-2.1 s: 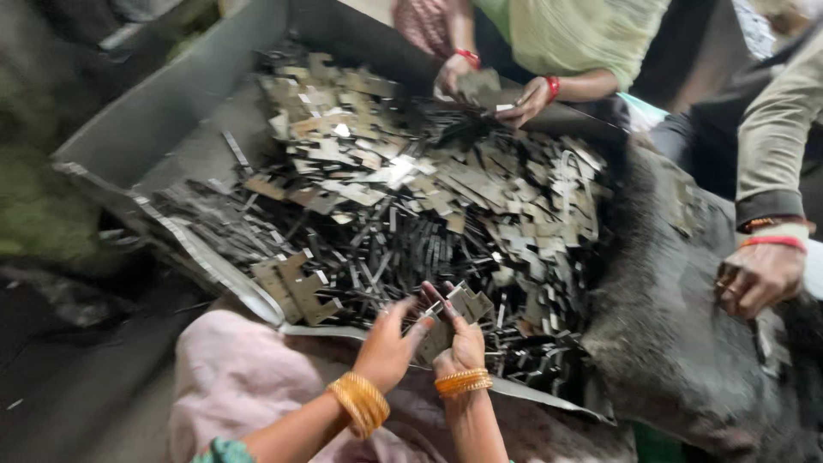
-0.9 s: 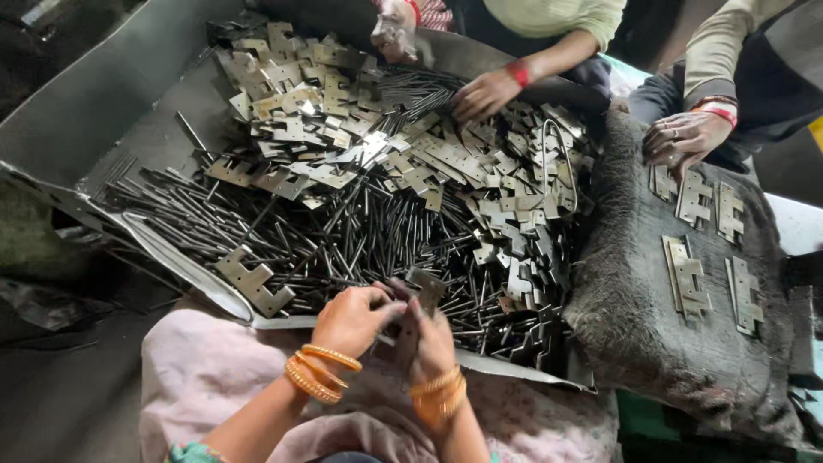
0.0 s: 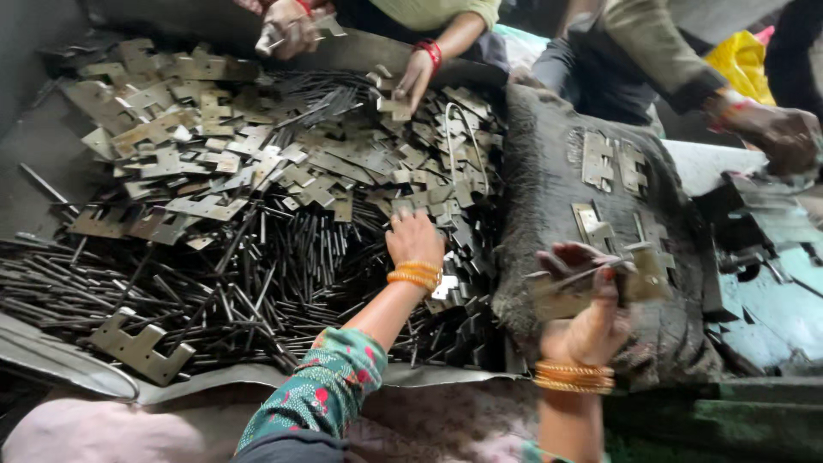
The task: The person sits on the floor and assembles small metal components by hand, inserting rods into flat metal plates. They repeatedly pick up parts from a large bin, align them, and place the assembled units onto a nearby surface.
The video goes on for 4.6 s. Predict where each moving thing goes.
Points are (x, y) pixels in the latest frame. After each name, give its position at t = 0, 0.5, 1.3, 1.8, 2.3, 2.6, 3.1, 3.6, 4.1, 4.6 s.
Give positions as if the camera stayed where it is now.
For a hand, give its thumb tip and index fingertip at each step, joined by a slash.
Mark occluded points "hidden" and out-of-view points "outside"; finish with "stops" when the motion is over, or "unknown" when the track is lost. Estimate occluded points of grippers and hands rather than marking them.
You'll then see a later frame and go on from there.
notched metal hinge plates with rod: (598, 283) (400, 325) (323, 342) (316, 360) (600, 244) (573, 241) stops
notched metal hinge plates with rod: hidden hidden hidden hidden (169, 208) (341, 283) (341, 263) (442, 312) (340, 314) (318, 312)
left hand: (439, 235)/(420, 218) (378, 266)/(382, 239) (326, 294)/(311, 283) (307, 328)/(307, 306) (182, 212)/(179, 218) (336, 260)/(338, 266) (249, 256)/(257, 256) (407, 226)/(402, 223) (329, 324)/(315, 313) (311, 320)/(317, 300)
right hand: (610, 269)/(598, 253) (415, 287)/(398, 282) (341, 302)/(329, 290) (345, 352)/(341, 330) (606, 243)/(628, 237) (341, 291)/(347, 265) (359, 258)/(362, 262) (441, 290)/(433, 281) (343, 290)/(327, 285) (340, 296)/(362, 253)

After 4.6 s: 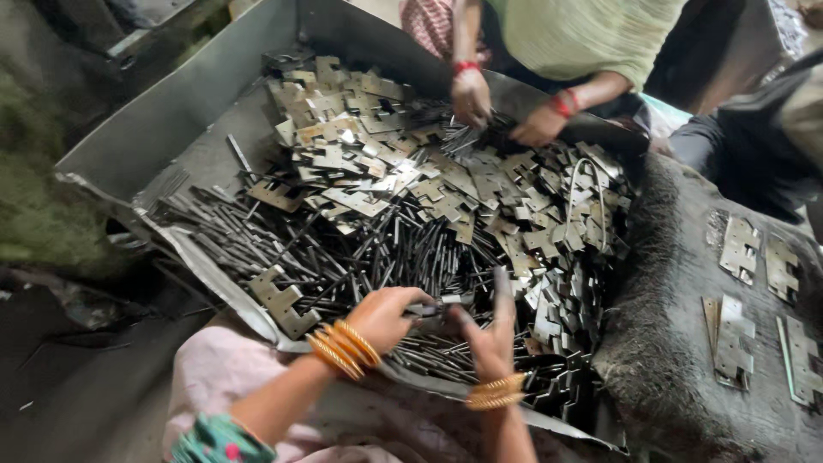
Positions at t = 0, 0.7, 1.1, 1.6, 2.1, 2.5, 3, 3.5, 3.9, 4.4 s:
notched metal hinge plates with rod: (437, 315) (695, 337) (701, 328) stops
notched metal hinge plates with rod: hidden hidden (513, 302) (452, 315) (581, 383) (494, 345) (465, 324) (380, 368) (604, 341) (733, 316)
notched metal hinge plates with rod: (283, 302) (283, 302) (283, 302) (283, 302) (283, 302) (283, 302) (283, 302) (283, 302) (291, 298) (401, 295)
left hand: (420, 322)/(428, 306) (428, 254)/(417, 230) (485, 278)/(488, 277) (416, 256)/(419, 259) (499, 297)/(487, 296) (429, 249)/(427, 242) (470, 293)/(467, 272) (364, 350)/(377, 341) (274, 274)/(256, 255) (372, 279)/(371, 272)
right hand: (452, 309)/(484, 277) (682, 353)/(707, 360) (486, 311)/(489, 283) (456, 318)/(454, 317) (576, 367)/(563, 355) (487, 326)/(480, 314) (476, 307)/(455, 301) (394, 379)/(396, 349) (579, 356)/(591, 340) (640, 306)/(684, 297)

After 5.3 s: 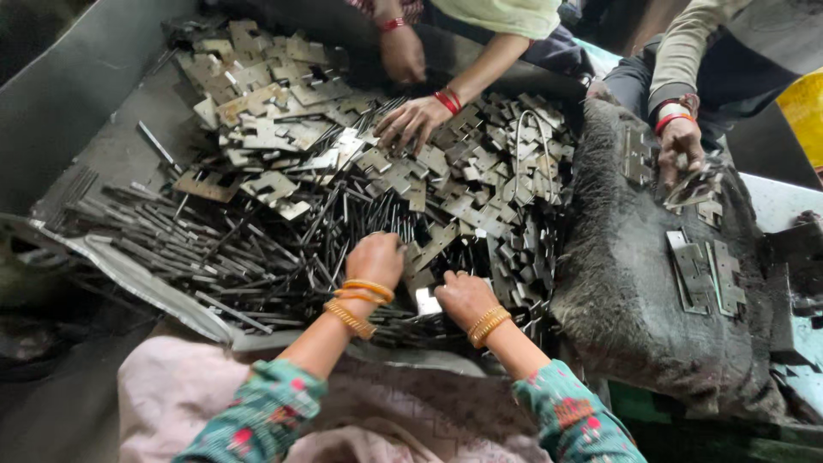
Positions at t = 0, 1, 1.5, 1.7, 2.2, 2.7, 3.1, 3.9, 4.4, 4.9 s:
notched metal hinge plates with rod: (435, 298) (426, 317) (425, 312) (413, 314) (430, 316) (698, 297) (661, 291) (661, 291) (661, 291) hidden
notched metal hinge plates with rod: hidden hidden hidden hidden hidden (331, 221) (432, 292) (520, 301) (434, 317) (385, 309)
left hand: (405, 249)/(395, 249) (357, 283)/(357, 274) (408, 325)/(400, 307) (409, 324)/(399, 298) (278, 212)/(272, 218) (319, 220)/(323, 210) (362, 282)/(357, 260) (456, 261)/(445, 245) (416, 329)/(410, 315) (355, 314)/(357, 305)
right hand: (445, 297)/(447, 300) (429, 290)/(415, 286) (449, 285)/(415, 276) (443, 285)/(419, 282) (434, 336)/(434, 325) (658, 295)/(695, 288) (434, 304)/(419, 292) (509, 310)/(502, 295) (448, 298)/(420, 290) (391, 331)/(392, 307)

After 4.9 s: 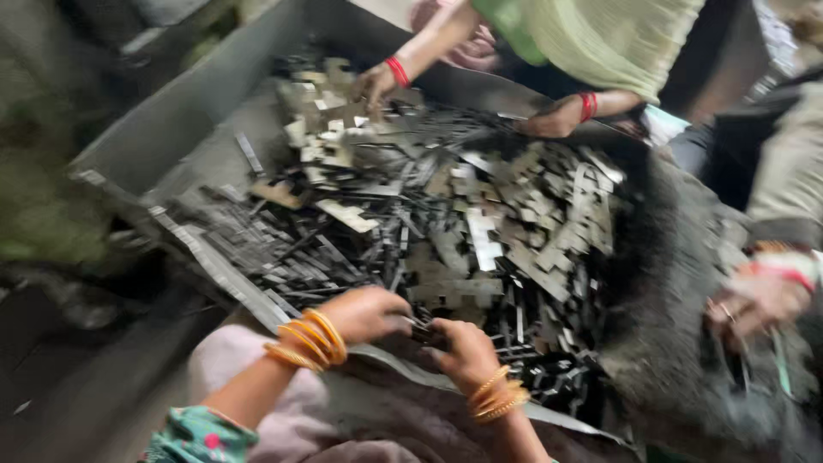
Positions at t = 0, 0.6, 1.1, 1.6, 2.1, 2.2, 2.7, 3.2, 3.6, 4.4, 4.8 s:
notched metal hinge plates with rod: (424, 329) (707, 351) (693, 347) (693, 347) (693, 347) (693, 347) (693, 347) (693, 347) (693, 347) hidden hidden
notched metal hinge plates with rod: hidden (426, 215) (484, 317) (589, 334) (505, 357) (492, 358) (462, 351) (435, 338) (552, 341) (763, 374) (763, 374)
notched metal hinge plates with rod: hidden hidden hidden hidden hidden hidden hidden hidden hidden (445, 326) (515, 318)
left hand: (397, 329)/(399, 321) (406, 228)/(398, 223) (410, 289)/(408, 283) (478, 302)/(482, 284) (402, 287)/(403, 286) (396, 298)/(400, 288) (436, 360)/(428, 334) (393, 270)/(404, 265) (316, 165)/(304, 171) (408, 356)/(425, 342) (400, 351)/(404, 330)
right hand: (426, 352)/(430, 329) (701, 357)/(759, 388) (470, 324)/(473, 321) (560, 337)/(548, 337) (482, 340)/(480, 325) (473, 339)/(471, 324) (453, 332)/(447, 317) (446, 362)/(449, 341) (520, 395)/(530, 376) (541, 355)/(519, 367) (516, 323)/(518, 324)

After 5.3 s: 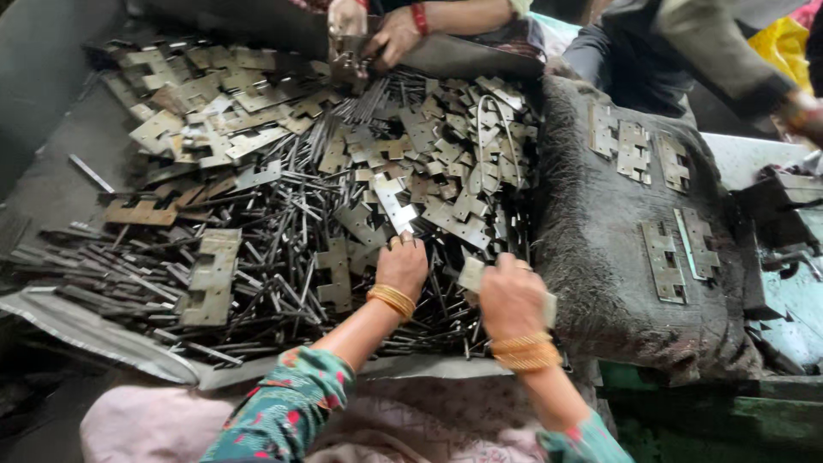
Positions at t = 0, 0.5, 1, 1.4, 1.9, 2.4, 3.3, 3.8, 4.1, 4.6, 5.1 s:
notched metal hinge plates with rod: (504, 291) (443, 316) (375, 306) (347, 339) (629, 265) (623, 257) stops
notched metal hinge plates with rod: hidden hidden hidden hidden (216, 259) (359, 330) (432, 261) (429, 256) (420, 256) (429, 242) (475, 246)
grey notched metal plate: hidden hidden hidden hidden hidden hidden hidden (270, 316) (279, 320) (279, 313) (300, 304)
left hand: (416, 254)/(412, 251) (370, 242)/(368, 230) (357, 309)/(349, 298) (294, 303)/(299, 285) (217, 261)/(194, 257) (333, 355)/(335, 346) (392, 260)/(394, 256) (237, 317)/(237, 298) (248, 321)/(248, 303) (248, 318)/(247, 303) (280, 311)/(278, 293)
right hand: (489, 286)/(493, 285) (448, 285)/(443, 274) (380, 276)/(362, 274) (380, 348)/(378, 327) (620, 269)/(642, 271) (397, 311)/(367, 320) (442, 271)/(444, 270) (439, 265)/(442, 268) (424, 266)/(431, 268) (431, 256)/(435, 257) (481, 253)/(484, 258)

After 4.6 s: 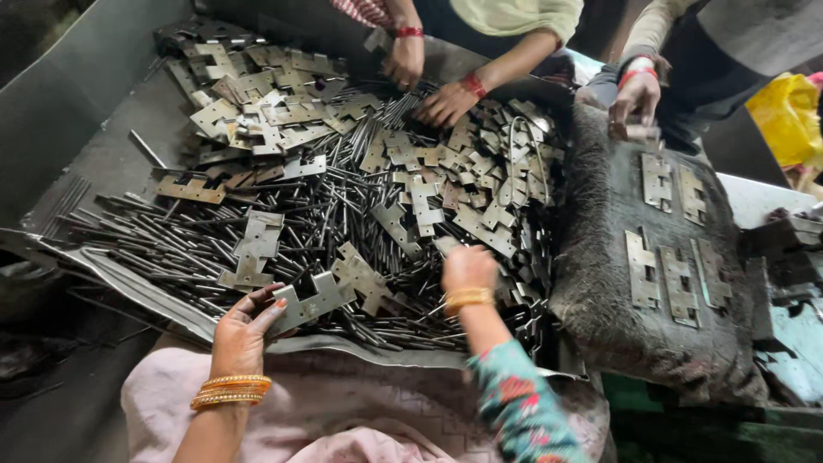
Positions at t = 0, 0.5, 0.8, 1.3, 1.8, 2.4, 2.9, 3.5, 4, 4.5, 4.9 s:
notched metal hinge plates with rod: (453, 250) (505, 252) (528, 278) (444, 305) (381, 326) (656, 282) (738, 289) hidden hidden hidden hidden
grey notched metal plate: (311, 301) (330, 295) (369, 295) (432, 314) (381, 326) (656, 282) (738, 289) hidden hidden hidden hidden
notched metal hinge plates with rod: hidden hidden hidden hidden hidden hidden hidden (433, 333) (395, 270) (416, 277) (474, 304)
left hand: (283, 302)/(282, 288) (312, 300)/(310, 283) (351, 296)/(355, 278) (413, 313)/(414, 295) (362, 335)/(370, 316) (271, 236)/(255, 221) unknown
right hand: (454, 263)/(457, 264) (510, 259)/(512, 265) (541, 260)/(532, 248) (471, 287)/(434, 281) (389, 345)/(389, 319) (642, 282)/(663, 285) (737, 297)/(749, 305) (448, 336)/(431, 320) (409, 274)/(407, 269) (426, 280)/(424, 274) (483, 283)/(470, 274)

